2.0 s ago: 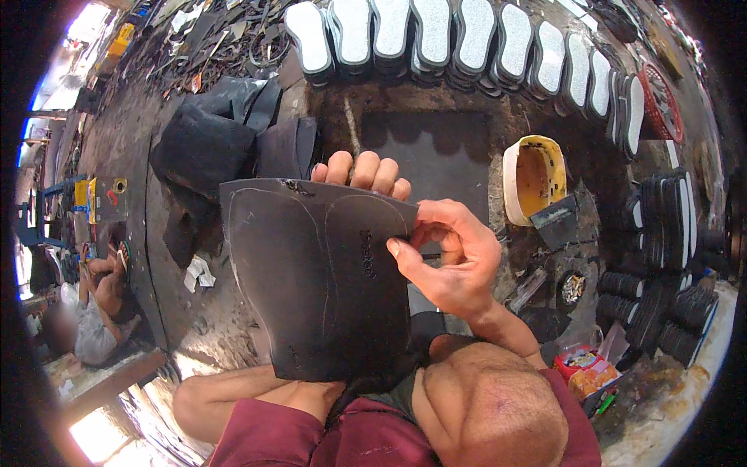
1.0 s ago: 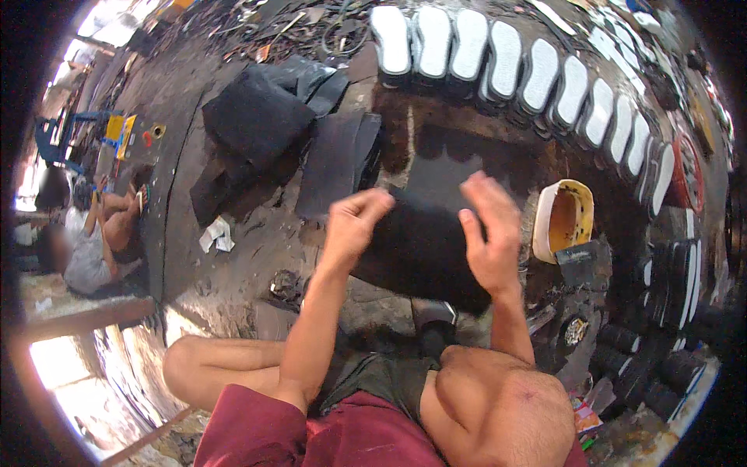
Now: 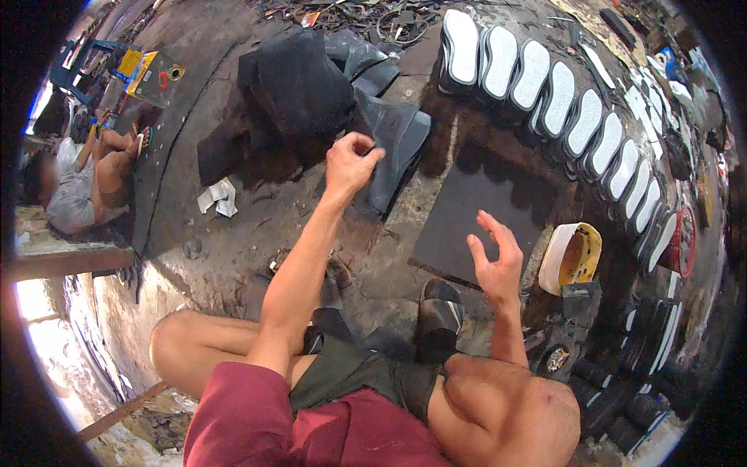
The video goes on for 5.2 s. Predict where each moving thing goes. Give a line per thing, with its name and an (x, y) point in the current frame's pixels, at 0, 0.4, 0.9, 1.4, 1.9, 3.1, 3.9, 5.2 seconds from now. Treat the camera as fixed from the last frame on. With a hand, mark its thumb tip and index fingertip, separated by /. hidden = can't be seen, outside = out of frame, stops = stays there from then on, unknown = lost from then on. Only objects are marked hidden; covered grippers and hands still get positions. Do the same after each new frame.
black rubber sheet: hidden hidden (407, 139) (584, 158) (493, 230) stops
black rubber sheet: (385, 146) (383, 125) (352, 152) (362, 160) (375, 147) stops
black and white shoe sole: hidden hidden hidden hidden hidden (573, 189) (583, 240) (520, 226)
black and white shoe sole: (461, 47) (461, 47) (461, 47) (461, 47) (461, 47) hidden (358, 165) (358, 176)
left hand: (380, 155)/(369, 149) (354, 140)/(358, 137) (312, 167)/(312, 157) (307, 184)/(309, 179) (340, 173)/(335, 158) (528, 260)/(509, 211) (393, 190)/(369, 162) (470, 182)/(460, 185)
right hand: (473, 240)/(482, 215) (371, 164)/(374, 146) (455, 144)/(457, 143) (653, 216)/(653, 199) (581, 219)/(593, 211) (555, 263)/(578, 229) (560, 297)/(555, 268) (563, 254)/(576, 244)

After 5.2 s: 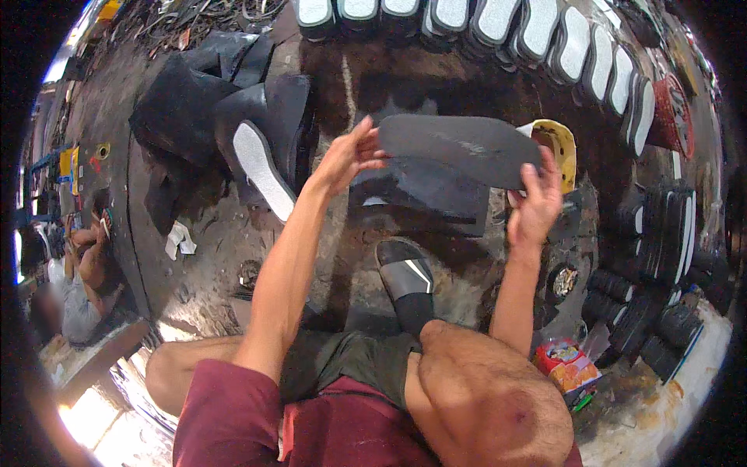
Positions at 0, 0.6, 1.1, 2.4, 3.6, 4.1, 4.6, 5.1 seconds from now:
black rubber sheet: (420, 193) (420, 193) (420, 193) (433, 215) (418, 170) stops
black and white shoe sole: (461, 148) (417, 187) (422, 188) hidden (415, 145) stops
black and white shoe sole: (264, 169) (264, 169) (264, 169) (264, 169) (260, 167) (417, 181) stops
left hand: (376, 123)/(377, 127) (362, 188)/(348, 180) (376, 191)/(373, 170) (395, 262)/(404, 225) (289, 197)/(261, 189) (365, 180)/(353, 170) (370, 188)/(353, 173) (368, 188)/(362, 166)
right hand: (523, 168)/(538, 150) (466, 190)/(479, 175) (466, 190)/(480, 175) (486, 181)/(498, 164) (472, 136)/(507, 105) (470, 173)/(480, 159) (468, 180)/(478, 169) (468, 179)/(478, 170)

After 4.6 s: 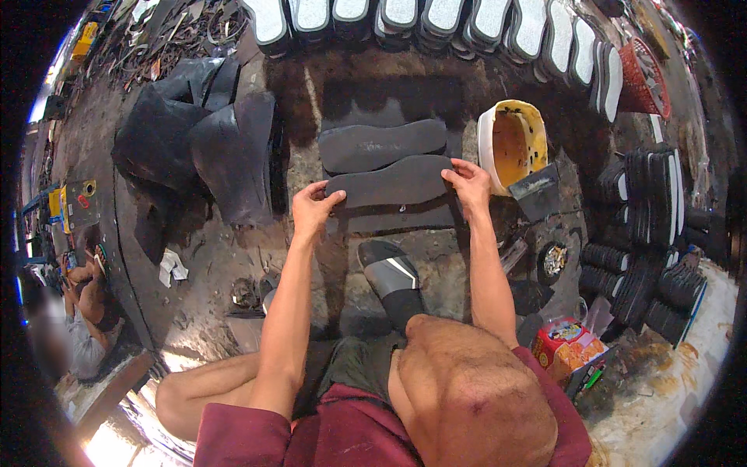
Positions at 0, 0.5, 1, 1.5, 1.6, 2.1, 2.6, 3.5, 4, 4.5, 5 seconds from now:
black rubber sheet: (385, 167) (385, 167) (385, 167) (314, 238) (311, 239) (247, 294) (295, 268) (364, 237) (364, 221) (156, 143) (156, 143)
black rubber sheet: (236, 160) (236, 160) (236, 160) (236, 160) (236, 160) (236, 160) (236, 160) (236, 160) (236, 160) (236, 160) (290, 174)
black and white shoe sole: (391, 183) (391, 183) (390, 189) (373, 196) (368, 198) (318, 219) hidden hidden hidden hidden hidden
left hand: (345, 193)/(328, 181) (343, 193)/(335, 173) (341, 199)/(333, 176) (300, 149)/(316, 134) (295, 152)/(310, 145) (252, 138)/(267, 181) (272, 138)/(299, 172) (326, 184)/(316, 159) (308, 160)/(316, 171) (221, 181)/(214, 196) (280, 158)/(251, 140)
right hand: (442, 173)/(451, 161) (441, 171)/(451, 161) (442, 178)/(458, 162) (375, 317)/(347, 278) (385, 194)/(396, 132) (370, 277)/(371, 276) (379, 202)/(428, 128) (371, 187)/(372, 161) (366, 164)/(369, 132) (395, 189)/(393, 175) (317, 197)/(297, 155)

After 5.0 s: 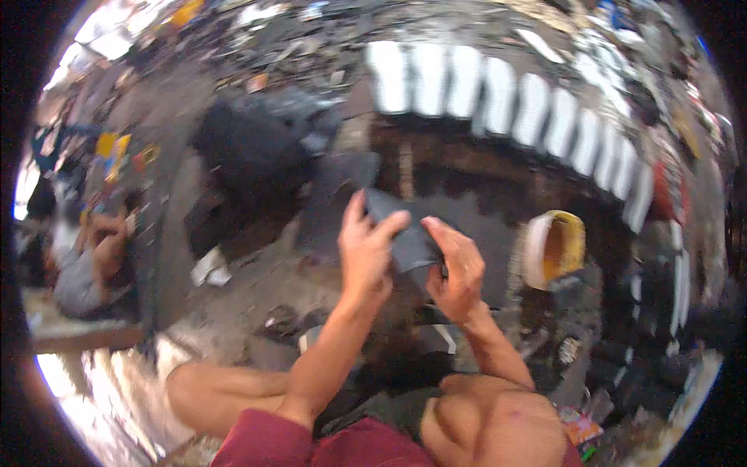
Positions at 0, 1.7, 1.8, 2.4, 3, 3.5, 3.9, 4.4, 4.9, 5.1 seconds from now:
black rubber sheet: (403, 231) (448, 252) (448, 252) (448, 252) (448, 252) (465, 242) (452, 238) stops
black and white shoe sole: hidden (530, 191) (495, 199) (544, 194) (493, 215) (591, 250) (568, 236) (451, 260) (451, 269) (450, 269)
black and white shoe sole: (389, 77) (534, 196) (501, 203) (335, 200) (339, 209) stops
left hand: (400, 216)/(367, 191) (478, 266)/(458, 234) (481, 257)/(456, 227) (359, 224)/(329, 199) (480, 276)/(475, 250) (434, 251)/(442, 238) (435, 236)/(437, 230) (406, 270)/(395, 264) (405, 277)/(392, 271) (402, 279)/(392, 272)
right hand: (422, 255)/(428, 220) (553, 233)/(570, 209) (520, 253)/(536, 223) (525, 264)/(522, 239) (511, 264)/(522, 243) (624, 267)/(647, 264) (606, 259)/(629, 250) (499, 257)/(509, 245) (492, 266)/(502, 254) (492, 266)/(502, 254)

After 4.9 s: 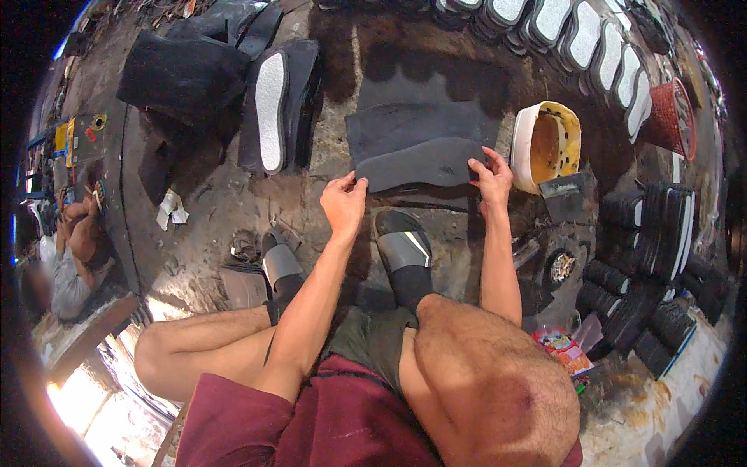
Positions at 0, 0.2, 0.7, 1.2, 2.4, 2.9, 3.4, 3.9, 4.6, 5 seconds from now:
black rubber sheet: (413, 132) (413, 132) (413, 132) (413, 132) (419, 125) (404, 162) (404, 162) (404, 162) (404, 162) (375, 170)
black and white shoe sole: (420, 165) (419, 164) (419, 164) (429, 159) hidden (398, 138) (398, 138) (398, 138) (398, 138) hidden
black and white shoe sole: (270, 111) (270, 111) (270, 111) (270, 111) (270, 111) (343, 113) (416, 178) stops
left hand: (365, 178)/(351, 171) (362, 180)/(350, 173) (363, 179)/(349, 172) (402, 190)/(408, 170) (357, 126)/(375, 125) (312, 161)/(318, 148) (364, 202)/(348, 192) (364, 197)/(349, 188) (366, 195)/(350, 188) (343, 178)/(350, 169)
right hand: (470, 161)/(482, 147) (470, 161)/(482, 147) (471, 161)/(481, 146) (470, 163)/(482, 145) (442, 202)/(454, 166) (481, 131)/(502, 101) (469, 165)/(475, 151) (463, 163)/(470, 152) (462, 162)/(479, 146) (436, 220)/(437, 190)

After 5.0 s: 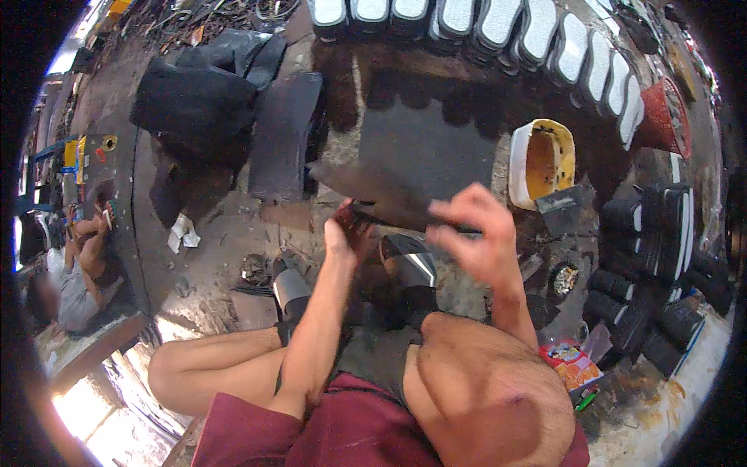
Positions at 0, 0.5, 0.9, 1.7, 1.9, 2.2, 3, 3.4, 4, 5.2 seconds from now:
black rubber sheet: (379, 196) (347, 241) (332, 279) (381, 204) (399, 204) (420, 192) (425, 181) (325, 149) (192, 103) (192, 103)
black and white shoe sole: (413, 200) (403, 198) (383, 194) hidden hidden hidden hidden hidden hidden hidden
left hand: (349, 204)/(356, 196) (338, 115)/(358, 107) (311, 120)/(344, 132) (302, 80)/(326, 68) (377, 190)/(367, 148) (367, 167)/(358, 153) (363, 170)/(364, 166) (248, 174)/(257, 167) (274, 174)/(259, 176) (344, 37)/(310, 5)
right hand: (437, 241)/(437, 213) (413, 173)/(416, 131) (426, 234)/(433, 222) (394, 199)/(428, 124) (421, 171)/(422, 138) (393, 150)/(398, 126) (487, 152)/(492, 143) (468, 135)/(482, 111) (440, 198)/(445, 180) (464, 172)/(490, 144)

